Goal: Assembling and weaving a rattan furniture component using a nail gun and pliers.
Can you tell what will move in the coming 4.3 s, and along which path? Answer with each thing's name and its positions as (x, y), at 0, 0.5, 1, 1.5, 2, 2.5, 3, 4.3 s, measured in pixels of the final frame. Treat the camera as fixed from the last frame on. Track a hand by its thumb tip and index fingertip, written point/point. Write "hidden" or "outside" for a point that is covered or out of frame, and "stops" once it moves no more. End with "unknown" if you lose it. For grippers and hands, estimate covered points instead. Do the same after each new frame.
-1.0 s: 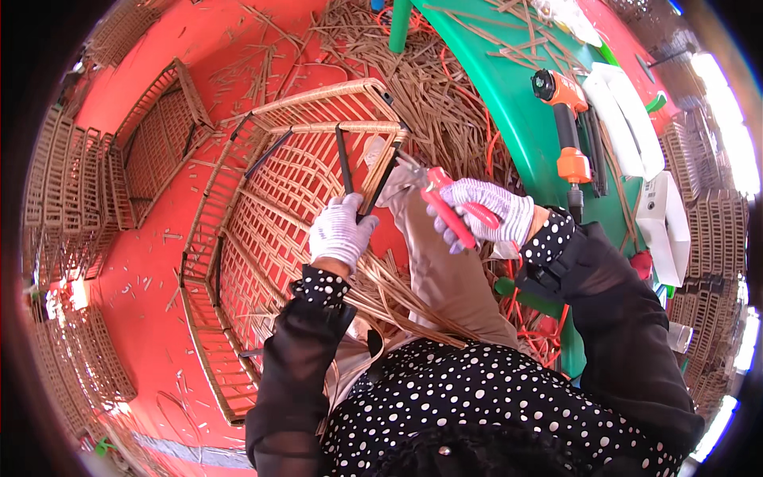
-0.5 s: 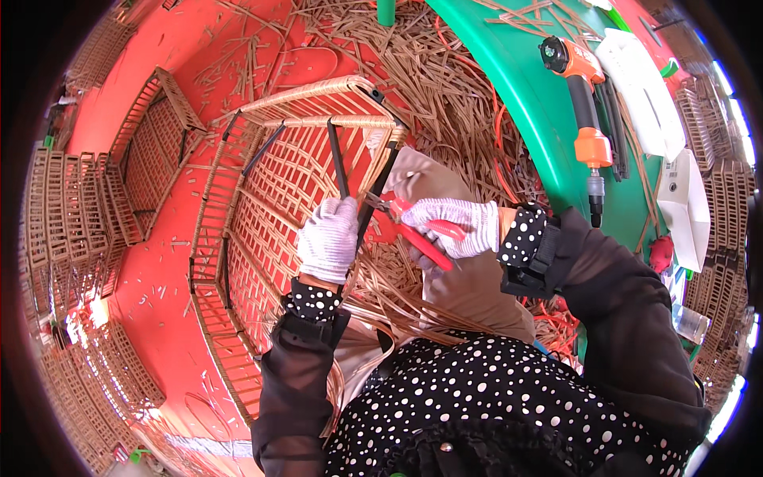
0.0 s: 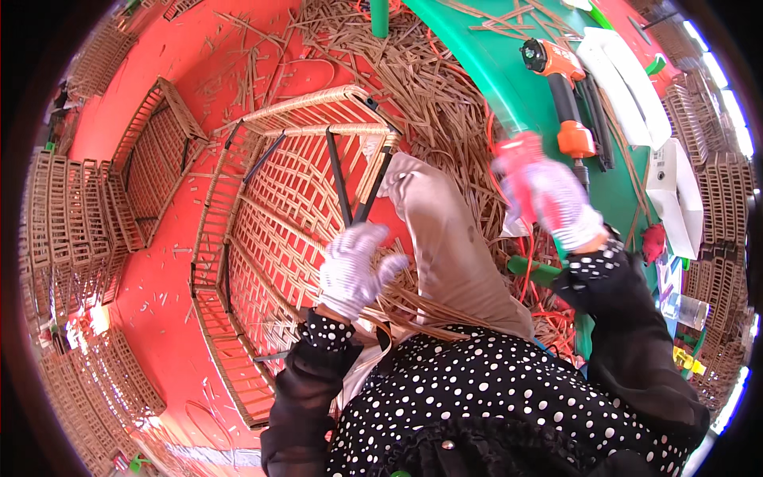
red-handled pliers: (515, 167) (596, 217) (635, 249) stops
woven rattan panel with black metal frame: (286, 233) (245, 278) (269, 387) (257, 370) (291, 468) (308, 397) (305, 419) (271, 410)
bunch of long rattan strips: (411, 312) (411, 312) (411, 312) (177, 356) (317, 310) (318, 241) (261, 423) (436, 252)
left hand: (404, 267)/(392, 243) (293, 280)/(275, 251) (231, 333)/(211, 291) (276, 401)/(248, 400) (243, 374)/(219, 340) (237, 339)/(191, 316) (118, 452)/(89, 427) (419, 308)/(342, 294)
right hand: (527, 171)/(508, 174) (612, 195)/(633, 176) (352, 297)/(322, 298) (315, 254)/(297, 225) (326, 277)/(311, 296) (463, 110)/(420, 178) (485, 116)/(452, 215) (625, 397)/(547, 428)

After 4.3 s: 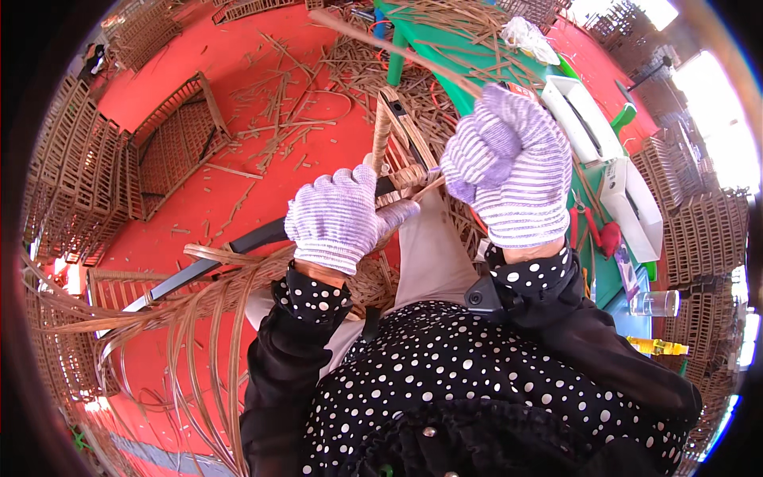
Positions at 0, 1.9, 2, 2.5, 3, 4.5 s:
woven rattan panel with black metal frame: (274, 262) (283, 252) (284, 253) (290, 260) (363, 243) (340, 243)
bunch of long rattan strips: (423, 191) (404, 198) (405, 197) (396, 199) (361, 165) (360, 188)
left hand: (410, 211)/(358, 190) (392, 229)/(383, 211) (394, 225)/(385, 205) (410, 230)/(404, 227) (374, 118)/(360, 106) (368, 153)/(344, 160)
right hand: (496, 91)/(478, 118) (390, 178)/(385, 162) (392, 178)/(387, 162) (395, 189)/(390, 167) (395, 202)/(398, 176) (379, 216)/(379, 187)

